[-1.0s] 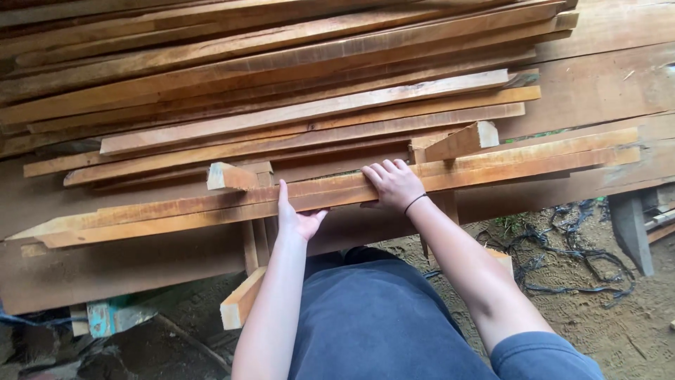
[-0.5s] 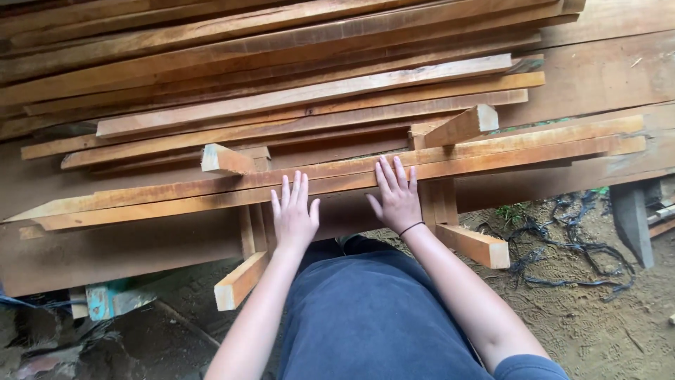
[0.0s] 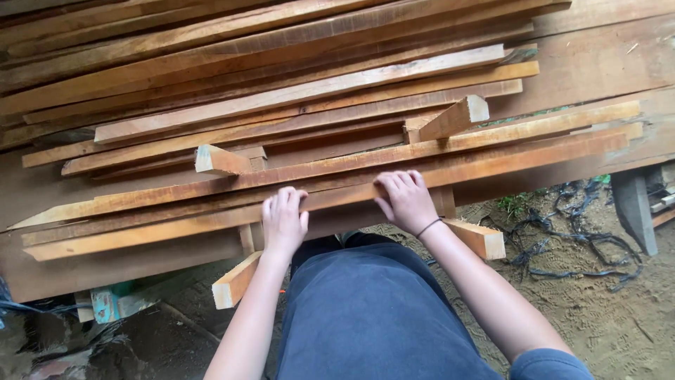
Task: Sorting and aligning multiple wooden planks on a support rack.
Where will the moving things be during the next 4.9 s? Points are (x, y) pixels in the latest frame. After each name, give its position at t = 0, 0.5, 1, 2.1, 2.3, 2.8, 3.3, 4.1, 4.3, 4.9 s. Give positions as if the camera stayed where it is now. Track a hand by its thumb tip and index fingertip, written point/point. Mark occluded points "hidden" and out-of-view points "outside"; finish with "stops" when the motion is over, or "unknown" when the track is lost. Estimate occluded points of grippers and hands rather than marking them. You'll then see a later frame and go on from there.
thin orange wooden plank: (329, 198) (334, 205) (336, 231) (336, 235) (335, 242) (343, 237) (336, 251) stops
long brown wooden plank: (332, 184) (332, 184) (332, 184) (332, 184) (332, 184) (332, 184) (332, 184) (324, 215) (335, 209) (337, 222)
left hand: (307, 215)/(305, 195) (312, 218)/(303, 206) (315, 222)/(309, 234) (315, 236)/(307, 231) (312, 242)/(307, 243) (314, 249)/(307, 236) (311, 204)/(304, 197) (320, 222)/(305, 207) (315, 222)/(306, 212) (313, 214)/(304, 229)
right hand: (376, 200)/(377, 179) (374, 203)/(378, 191) (371, 222)/(384, 224) (374, 230)/(385, 214) (376, 237)/(388, 223) (383, 233)/(388, 218) (372, 197)/(374, 190) (372, 217)/(381, 198) (372, 213)/(380, 198) (362, 212)/(381, 220)

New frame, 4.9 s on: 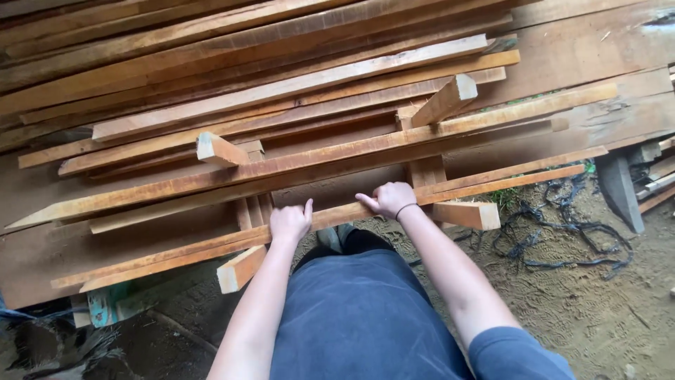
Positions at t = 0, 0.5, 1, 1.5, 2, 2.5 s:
shorter pale wooden plank: (332, 171) (332, 171) (332, 171) (332, 171) (323, 181) (322, 205)
left hand: (311, 203)/(302, 220) (299, 209)/(293, 218) (307, 207)/(300, 209) (307, 201)/(301, 190) (300, 206)/(291, 189) (316, 212)/(301, 202)
right hand: (359, 198)/(378, 207) (366, 199)/(380, 201) (366, 200)/(377, 195) (373, 192)/(374, 172) (374, 186)/(377, 172) (370, 200)/(378, 185)

